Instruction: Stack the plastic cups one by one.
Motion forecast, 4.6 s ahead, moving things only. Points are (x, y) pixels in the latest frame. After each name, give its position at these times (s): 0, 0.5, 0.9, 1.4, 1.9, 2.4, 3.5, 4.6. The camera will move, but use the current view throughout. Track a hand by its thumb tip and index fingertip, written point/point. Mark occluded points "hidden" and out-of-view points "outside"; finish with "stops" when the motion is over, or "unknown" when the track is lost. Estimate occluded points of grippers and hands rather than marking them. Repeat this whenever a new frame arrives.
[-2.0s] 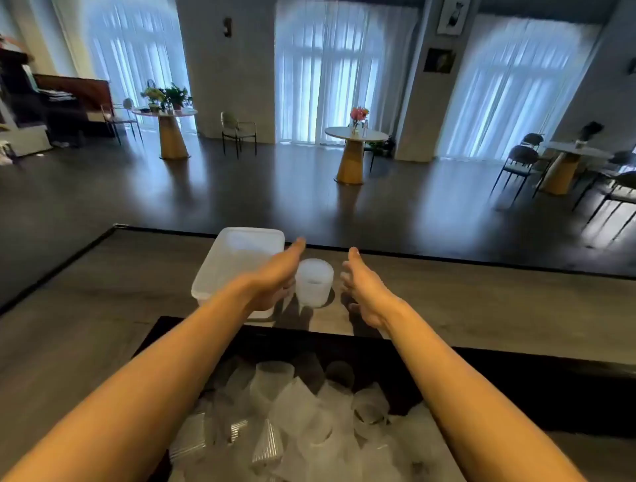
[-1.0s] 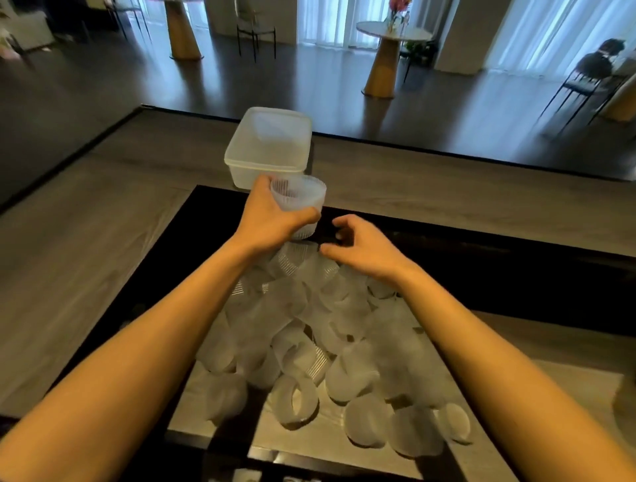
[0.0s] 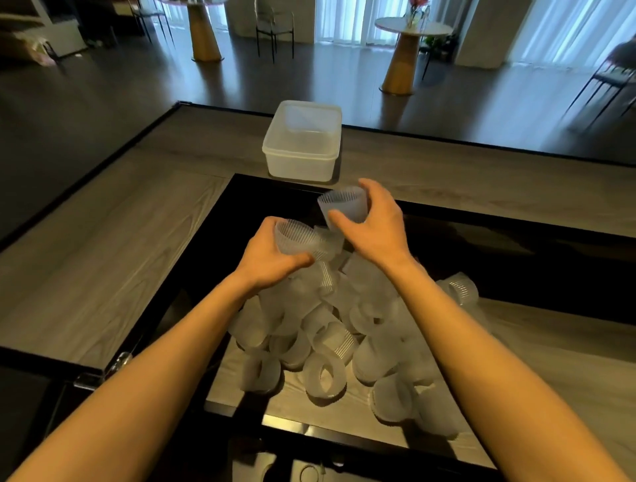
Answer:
ribbed translucent plastic cup stack: (296, 241) (331, 236) (321, 243) (343, 255) (358, 268) (329, 280) (373, 293) (380, 298)
ribbed translucent plastic cup: (344, 207) (335, 230) hidden hidden hidden hidden hidden hidden
ribbed translucent plastic cup: hidden hidden (357, 266) (359, 240) hidden hidden hidden hidden
ribbed translucent plastic cup: hidden hidden hidden hidden hidden (377, 302) (385, 279) hidden
left hand: (312, 257)/(289, 221) (347, 255)/(347, 243) (333, 265)/(310, 225) (354, 283)/(346, 234) (365, 296)/(354, 252) (336, 311)/(317, 259) (387, 329)/(376, 282) (390, 327)/(370, 280)
right hand: (333, 211)/(360, 180) (334, 247)/(347, 219) (342, 281)/(373, 243) (361, 231)/(358, 214) (378, 249)/(374, 251) (392, 292)/(391, 285) (394, 278)/(390, 256) (420, 341)/(417, 335)

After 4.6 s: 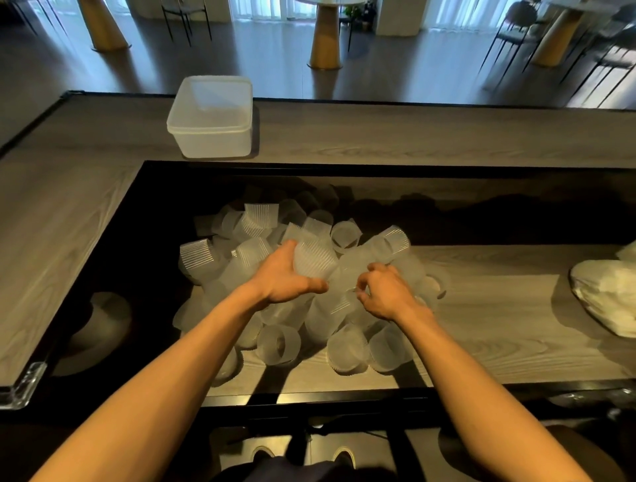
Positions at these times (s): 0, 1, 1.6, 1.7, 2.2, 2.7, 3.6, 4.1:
ribbed translucent plastic cup stack: (315, 259) (304, 275) (292, 270) (293, 272) (312, 290) (316, 294) (343, 304) (350, 308)
ribbed translucent plastic cup: (362, 301) (310, 274) hidden hidden hidden hidden hidden hidden
ribbed translucent plastic cup: hidden hidden (332, 276) (331, 251) (317, 287) hidden hidden hidden
ribbed translucent plastic cup: (390, 349) (390, 349) (390, 349) (390, 349) (390, 349) (388, 349) (385, 350) (399, 285)
left hand: (325, 283)/(303, 244) (317, 303)/(310, 271) (304, 298)/(289, 260) (305, 300)/(290, 261) (322, 317)/(310, 274) (321, 325)/(306, 281) (351, 338)/(332, 287) (348, 339)/(338, 291)
right hand: (360, 292)/(357, 287) (311, 281)/(310, 283) (344, 281)/(338, 285) (344, 254)/(338, 252) (333, 293)/(318, 282) (353, 348)/(352, 352) (387, 343)/(390, 335) (411, 288)/(406, 279)

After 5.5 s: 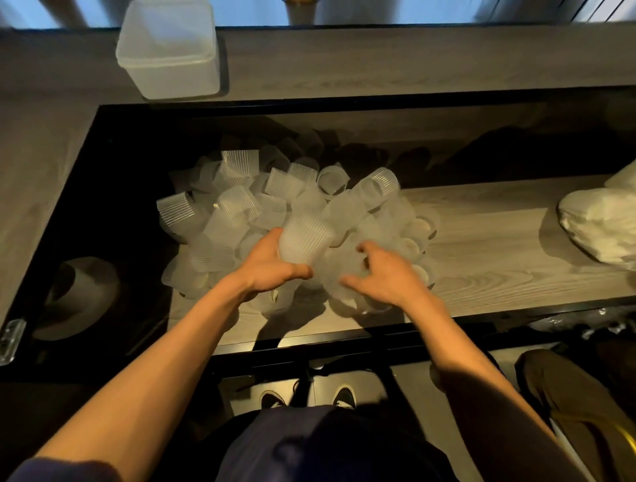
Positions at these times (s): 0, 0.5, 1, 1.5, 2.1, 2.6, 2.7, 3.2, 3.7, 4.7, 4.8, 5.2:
ribbed translucent plastic cup stack: (305, 240) (329, 257) (331, 249) (326, 247) (327, 247) (340, 252) (353, 254) (342, 295) (339, 295) (343, 292) stops
ribbed translucent plastic cup: (344, 270) (351, 244) hidden hidden hidden hidden hidden hidden hidden hidden hidden hidden
ribbed translucent plastic cup: (380, 295) (380, 295) (380, 295) (367, 299) (384, 229) (350, 242) hidden hidden hidden hidden hidden hidden
ribbed translucent plastic cup: (272, 300) (272, 300) (272, 300) (272, 300) (272, 300) (274, 297) (274, 296) (276, 293) (276, 295) (336, 282) stops
left hand: (310, 273)/(292, 235) (324, 287)/(319, 239) (329, 281)/(320, 236) (325, 279)/(311, 236) (322, 281)/(313, 237) (335, 288)/(321, 238) (327, 276)/(306, 239) (282, 292)/(273, 303) (278, 294)/(278, 304) (338, 301)/(324, 298) (339, 310)/(329, 302) (341, 299)/(333, 298)
right hand: (341, 279)/(357, 249) (355, 244)/(363, 211) (377, 239)/(376, 233) (366, 292)/(376, 274) (375, 222)/(393, 206) (333, 273)/(360, 223) (338, 285)/(364, 231) (333, 321)/(347, 276) (331, 319)/(344, 275) (330, 316)/(342, 280) (335, 317)/(341, 279) (340, 318)/(338, 265)

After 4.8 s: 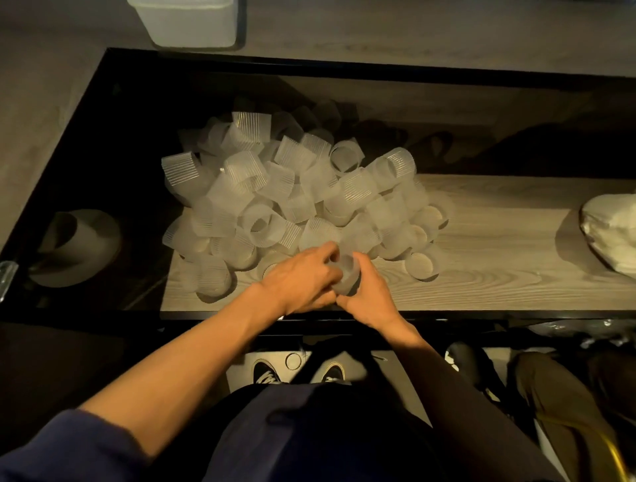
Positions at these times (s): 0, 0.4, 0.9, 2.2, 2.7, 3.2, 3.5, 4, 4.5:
ribbed translucent plastic cup: (272, 265) (272, 265) (277, 268) (338, 266) hidden hidden hidden hidden hidden
ribbed translucent plastic cup: (262, 225) (262, 225) (262, 225) (262, 225) (262, 225) (259, 220) (257, 215) (327, 261) (330, 268)
left hand: (336, 290)/(327, 281) (339, 279)/(332, 278) (282, 266)/(270, 263) (342, 275)/(338, 244) (325, 292)/(324, 251) (251, 229)/(244, 217) (255, 213)/(244, 211) (317, 243)/(313, 235) (316, 244)/(336, 230)
right hand: (332, 297)/(343, 260) (336, 298)/(341, 245) (324, 294)/(353, 236) (324, 288)/(330, 257) (321, 296)/(337, 253) (324, 299)/(338, 255) (324, 298)/(337, 255) (317, 293)/(334, 255) (321, 298)/(335, 254)

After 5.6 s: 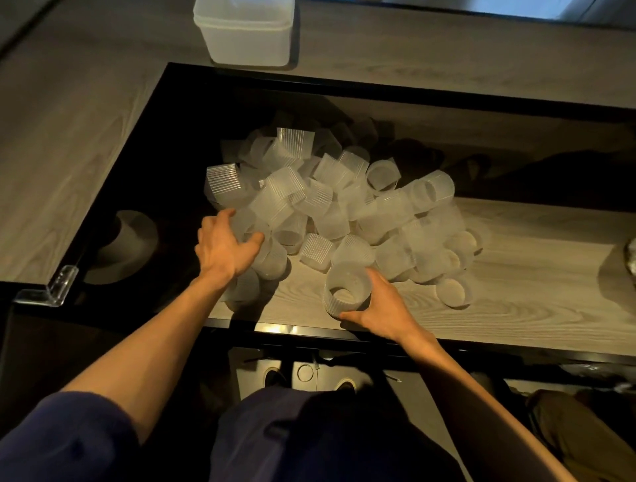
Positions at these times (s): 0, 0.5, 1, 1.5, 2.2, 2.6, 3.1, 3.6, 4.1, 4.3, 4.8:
ribbed translucent plastic cup stack: (347, 289) (339, 288) (335, 286) (336, 285) (333, 287) (333, 289) (335, 290) (342, 285) (341, 287) (339, 287) (332, 288)
ribbed translucent plastic cup: (244, 226) (236, 226) (228, 229) (330, 268) hidden hidden hidden hidden hidden hidden hidden
ribbed translucent plastic cup: (241, 287) (241, 287) (241, 287) (241, 287) (241, 287) (241, 285) (308, 246) (344, 274) (340, 282) hidden hidden
left hand: (262, 232)/(230, 211) (253, 225)/(224, 212) (242, 222)/(211, 214) (339, 287)/(329, 236) (319, 276)/(304, 246) (240, 274)/(231, 283) (324, 269)/(315, 270) (353, 294)/(347, 241) (353, 297)/(346, 251) (347, 314)/(343, 258) (257, 307)/(238, 291)
right hand: (338, 315)/(350, 271) (332, 313)/(343, 269) (325, 312)/(338, 268) (325, 307)/(334, 272) (322, 315)/(336, 273) (324, 317)/(336, 272) (322, 315)/(333, 274) (326, 307)/(326, 275) (327, 311)/(327, 279) (320, 309)/(331, 270) (322, 316)/(335, 273)

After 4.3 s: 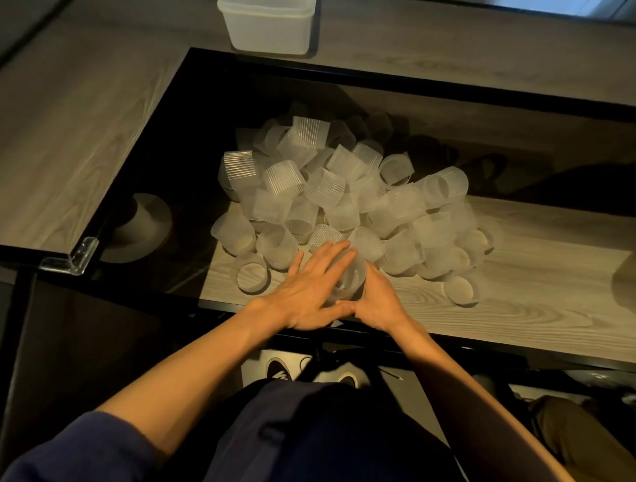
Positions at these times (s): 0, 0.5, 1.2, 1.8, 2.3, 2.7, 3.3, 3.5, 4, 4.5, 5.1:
ribbed translucent plastic cup: (250, 273) (251, 273) (297, 233) (343, 262) (342, 272) hidden hidden hidden hidden hidden hidden
ribbed translucent plastic cup: (277, 246) (277, 246) (277, 246) (277, 246) (277, 246) (280, 246) (291, 267) (292, 275) (295, 274) (296, 261) (340, 258)
left hand: (354, 303)/(353, 247) (264, 293)/(247, 276) (305, 251)/(298, 249) (346, 285)/(327, 267) (355, 292)/(355, 264) (283, 252)/(274, 243) (286, 271)/(286, 278) (282, 273)/(282, 279) (288, 274)/(290, 278) (284, 258)/(287, 264) (352, 272)/(333, 273)

